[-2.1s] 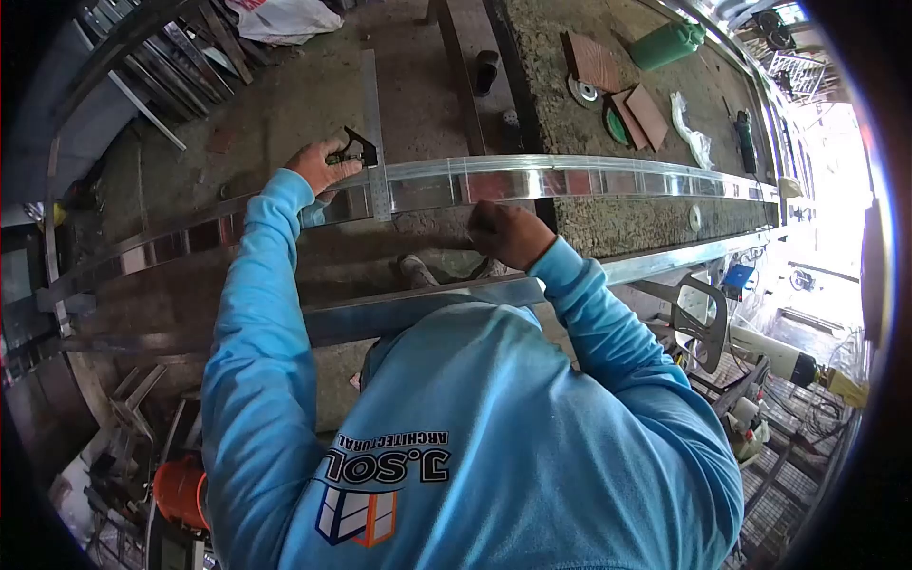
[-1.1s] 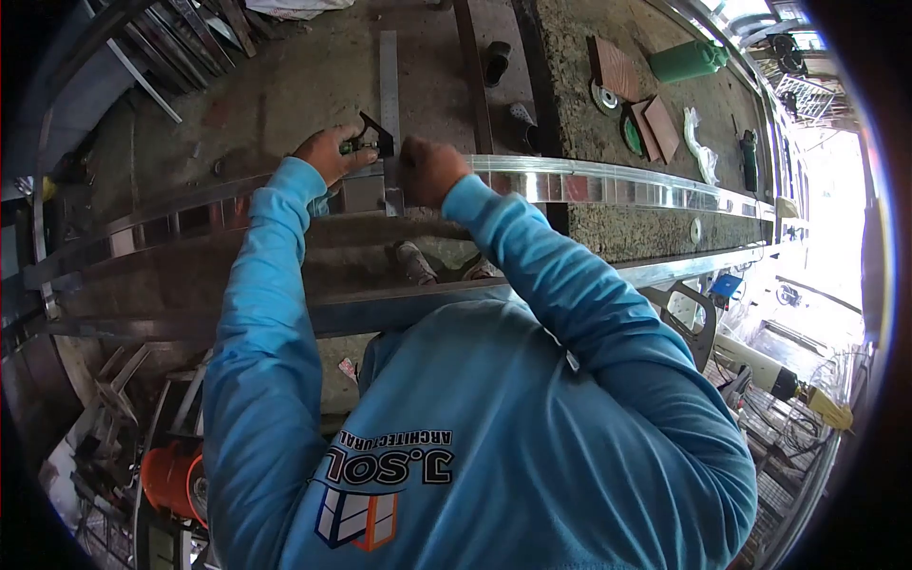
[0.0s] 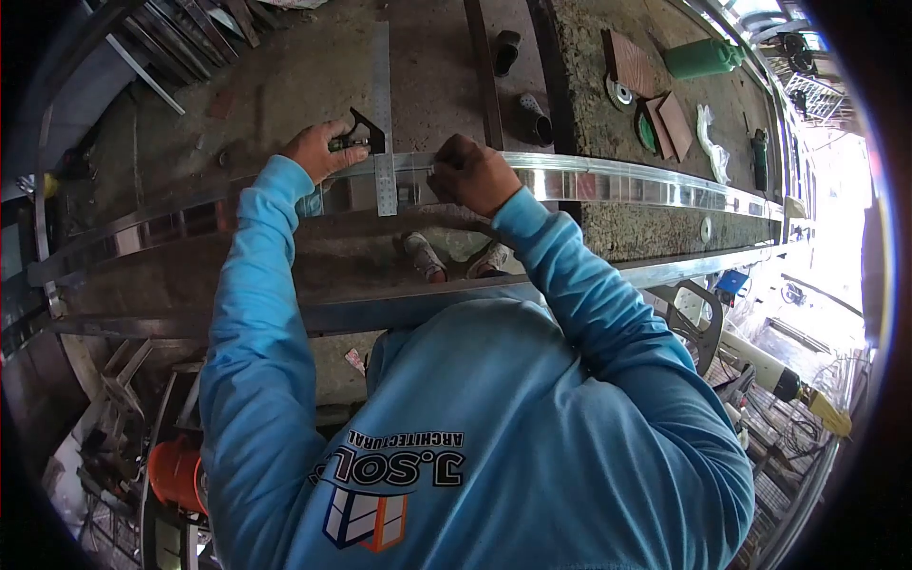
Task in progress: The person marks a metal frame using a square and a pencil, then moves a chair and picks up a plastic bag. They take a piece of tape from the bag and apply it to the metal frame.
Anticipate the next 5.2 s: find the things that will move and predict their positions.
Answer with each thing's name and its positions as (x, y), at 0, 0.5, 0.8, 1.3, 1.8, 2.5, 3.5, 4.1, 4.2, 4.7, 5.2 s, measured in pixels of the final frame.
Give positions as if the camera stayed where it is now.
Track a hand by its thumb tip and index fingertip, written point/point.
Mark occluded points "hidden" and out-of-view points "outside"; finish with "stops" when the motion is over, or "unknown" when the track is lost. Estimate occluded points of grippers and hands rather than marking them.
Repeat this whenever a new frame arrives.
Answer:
combination square with black head: (380, 133) (380, 130) (377, 131) (362, 215) (357, 356) (167, 290) (288, 141) (290, 150) (293, 149) (291, 147) (310, 145)
small marking pencil: (425, 168) (393, 154) hidden hidden hidden hidden hidden (313, 204) (307, 188) (325, 204) (345, 221)
left hand: (366, 156)/(343, 127) (365, 157)/(343, 128) (368, 156)/(346, 134) (365, 254)/(341, 235) (355, 386)/(336, 361) (170, 317)/(164, 300) (273, 169)/(268, 132) (277, 174)/(268, 146) (279, 174)/(268, 140) (279, 173)/(269, 143) (294, 170)/(283, 138)
right hand: (438, 166)/(446, 159) (392, 168)/(399, 158) (493, 284)/(493, 277) (505, 401)/(512, 389) (648, 503)/(659, 494) outside (424, 391)/(433, 357) (315, 213)/(327, 204) (311, 192)/(321, 186) (301, 175)/(309, 163) (348, 233)/(359, 226)

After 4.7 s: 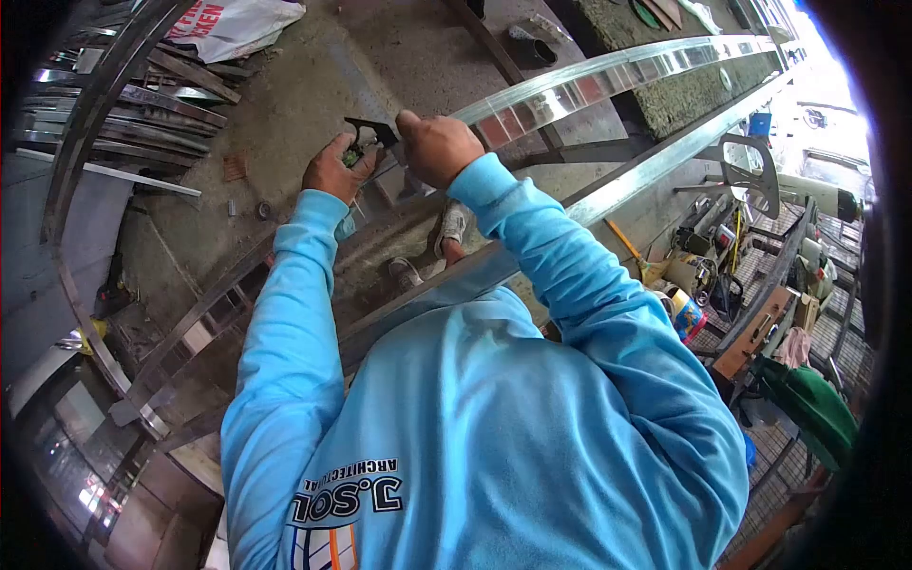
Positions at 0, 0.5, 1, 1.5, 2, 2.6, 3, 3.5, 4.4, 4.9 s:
combination square with black head: (382, 128) (399, 120) (396, 118) (395, 116) (319, 170) (319, 166) (319, 164) (301, 178) (301, 176) (260, 212)
small marking pencil: (457, 156) (486, 162) (438, 134) hidden hidden (350, 181) (361, 200) (376, 226) (332, 244) (310, 254)
left hand: (386, 153)/(350, 138) (401, 143)/(361, 128) (403, 145)/(361, 129) (401, 147)/(363, 129) (317, 193)/(292, 177) (321, 195)/(292, 178) (316, 194)/(292, 177) (301, 204)/(284, 193) (299, 208)/(274, 185) (257, 240)/(241, 220)
right hand: (413, 144)/(414, 131) (494, 171)/(499, 162) (445, 137)/(452, 126) (432, 147)/(433, 137) (477, 245)/(484, 233) (354, 182)/(357, 170) (367, 219)/(370, 212) (380, 234)/(387, 221) (390, 271)/(392, 257) (315, 260)/(317, 243)

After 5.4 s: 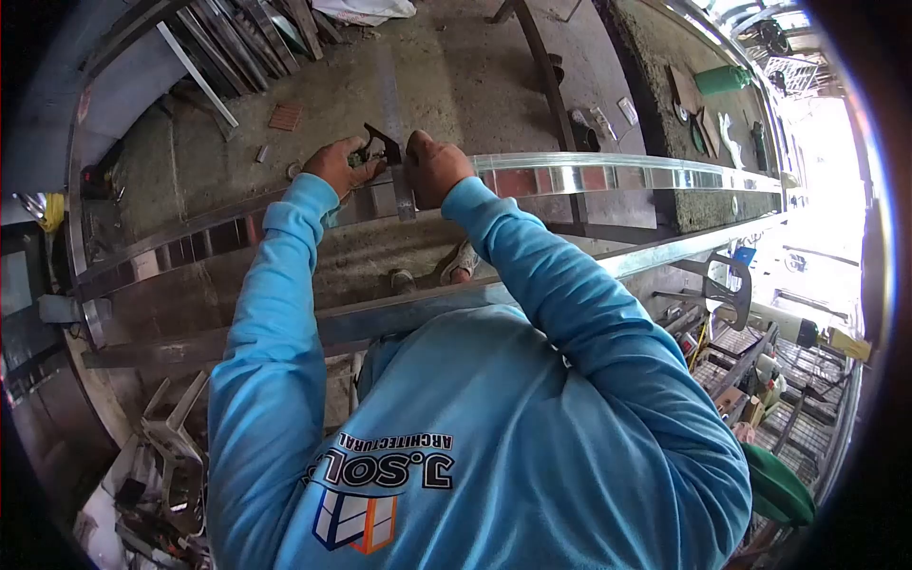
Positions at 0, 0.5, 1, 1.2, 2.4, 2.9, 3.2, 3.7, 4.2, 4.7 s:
combination square with black head: (392, 142) (373, 146) (377, 147) (377, 147) (497, 291) (593, 309) (626, 327) (559, 330) (350, 352) (289, 334)
small marking pencil: (433, 188) (418, 178) (404, 169) hidden hidden hidden hidden hidden hidden hidden
left hand: (382, 165)/(356, 140) (365, 169)/(338, 144) (369, 169)/(343, 146) (368, 169)/(343, 146) (490, 331)/(465, 308) (585, 342)/(570, 347) (621, 355)/(610, 354) (574, 373)/(561, 356) (391, 393)/(387, 373) (324, 367)/(316, 358)
right hand: (408, 160)/(418, 154) (455, 231)/(454, 224) (408, 167)/(416, 159) (398, 161)/(403, 153) (545, 344)/(525, 349) (607, 382)/(600, 371) (632, 388)/(626, 378) (584, 389)/(587, 380) (467, 334)/(464, 324) (425, 327)/(432, 316)

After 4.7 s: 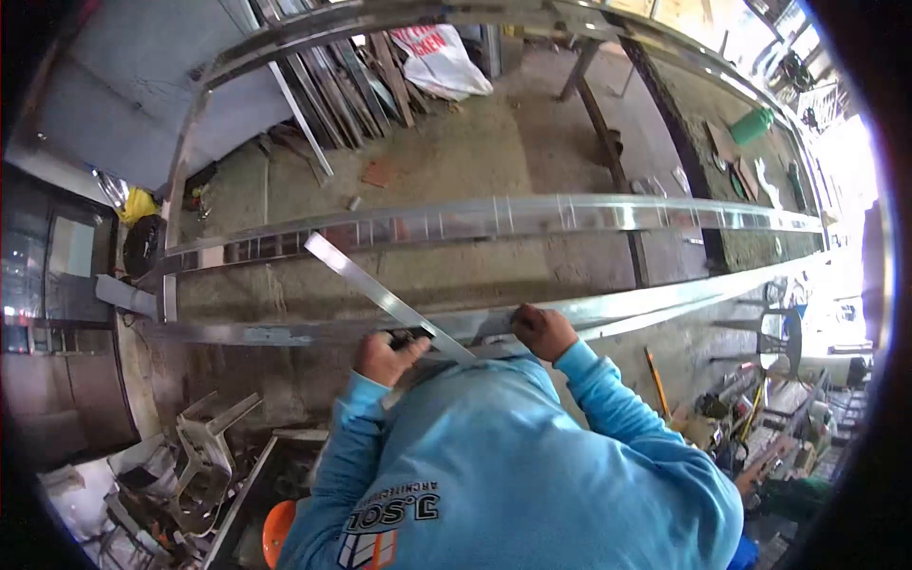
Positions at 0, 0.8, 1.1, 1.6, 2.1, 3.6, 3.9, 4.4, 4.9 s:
combination square with black head: (398, 312) (418, 181) (424, 185) stops
small marking pencil: hidden hidden hidden (462, 218) (442, 194) hidden hidden hidden hidden
left hand: (426, 343)/(416, 341) (415, 194)/(396, 181) (425, 197)/(404, 182) (427, 195)/(405, 184) (425, 196)/(403, 183) (423, 193)/(404, 180) (423, 195)/(405, 176) (423, 194)/(403, 180) (417, 193)/(399, 182)
right hand: (516, 326)/(521, 320) (539, 303)/(543, 298) (532, 299)/(536, 295) (466, 226)/(473, 218) (446, 196)/(451, 192) (458, 227)/(464, 219) (448, 201)/(454, 196) (442, 197)/(445, 192) (465, 254)/(468, 247)

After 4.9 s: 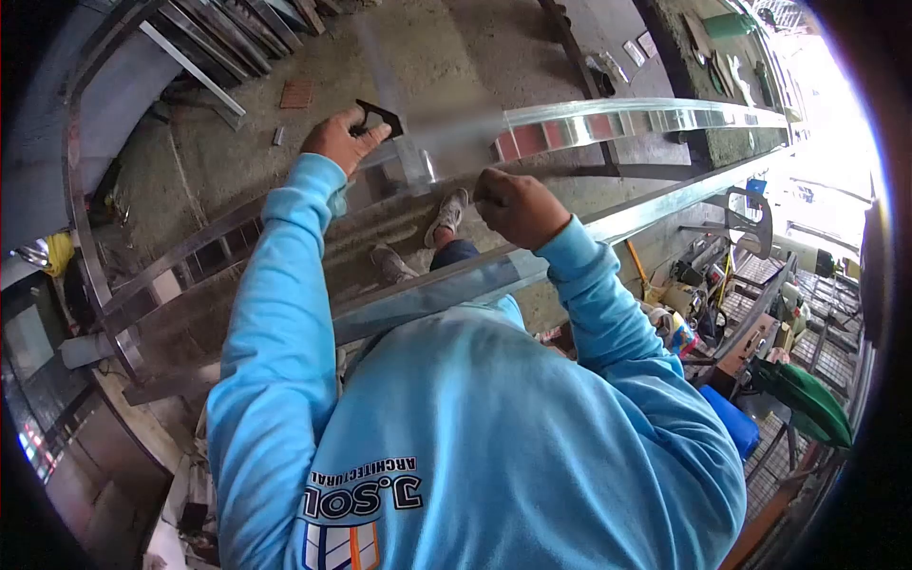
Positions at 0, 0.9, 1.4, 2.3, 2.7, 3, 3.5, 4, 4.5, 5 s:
combination square with black head: (393, 114) (378, 117) (372, 121) (311, 143) (312, 144) (312, 145) (310, 144) (298, 151) stops
small marking pencil: hidden hidden hidden (361, 186) (336, 165) (337, 170) (338, 179) (340, 188) (324, 175) hidden
left hand: (389, 130)/(352, 115) (376, 134)/(341, 118) (370, 137)/(335, 122) (307, 164)/(280, 145) (307, 165)/(278, 144) (307, 163)/(280, 146) (301, 162)/(280, 147) (292, 171)/(269, 150) stops
right hand: (480, 205)/(480, 194) (404, 134)/(409, 123) (466, 215)/(466, 206) (370, 193)/(381, 179) (341, 173)/(349, 160) (329, 164)/(338, 151) (379, 240)/(381, 229) (350, 190)/(356, 174) (327, 177)/(337, 166) (328, 208)/(327, 193)

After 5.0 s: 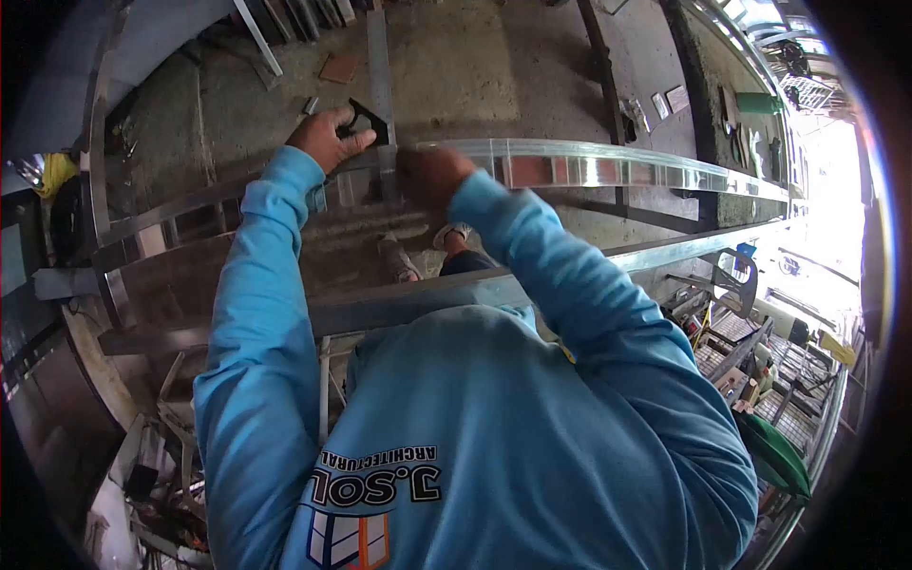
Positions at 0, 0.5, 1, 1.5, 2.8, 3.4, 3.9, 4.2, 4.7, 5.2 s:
combination square with black head: (380, 121) (335, 124) (305, 132) (307, 133) (309, 131) (308, 133) (285, 136) (287, 138) (295, 138) (259, 143)
small marking pencil: hidden hidden hidden hidden hidden hidden (342, 231) (329, 203) (299, 157) hidden
left hand: (373, 138)/(343, 111) (330, 144)/(301, 120) (299, 150)/(274, 135) (296, 152)/(281, 143) (295, 153)/(283, 136) (294, 153)/(281, 137) (274, 156)/(259, 153) (274, 155)/(258, 153) (277, 157)/(266, 142) (244, 165)/(237, 144)
right hand: (405, 186)/(406, 172) (515, 269)/(516, 265) (514, 273)/(518, 266) (532, 254)/(538, 247) (322, 162)/(337, 154) (341, 222)/(347, 212) (347, 238)/(355, 229) (334, 212)/(346, 203) (300, 160)/(311, 147) (346, 257)/(353, 246)

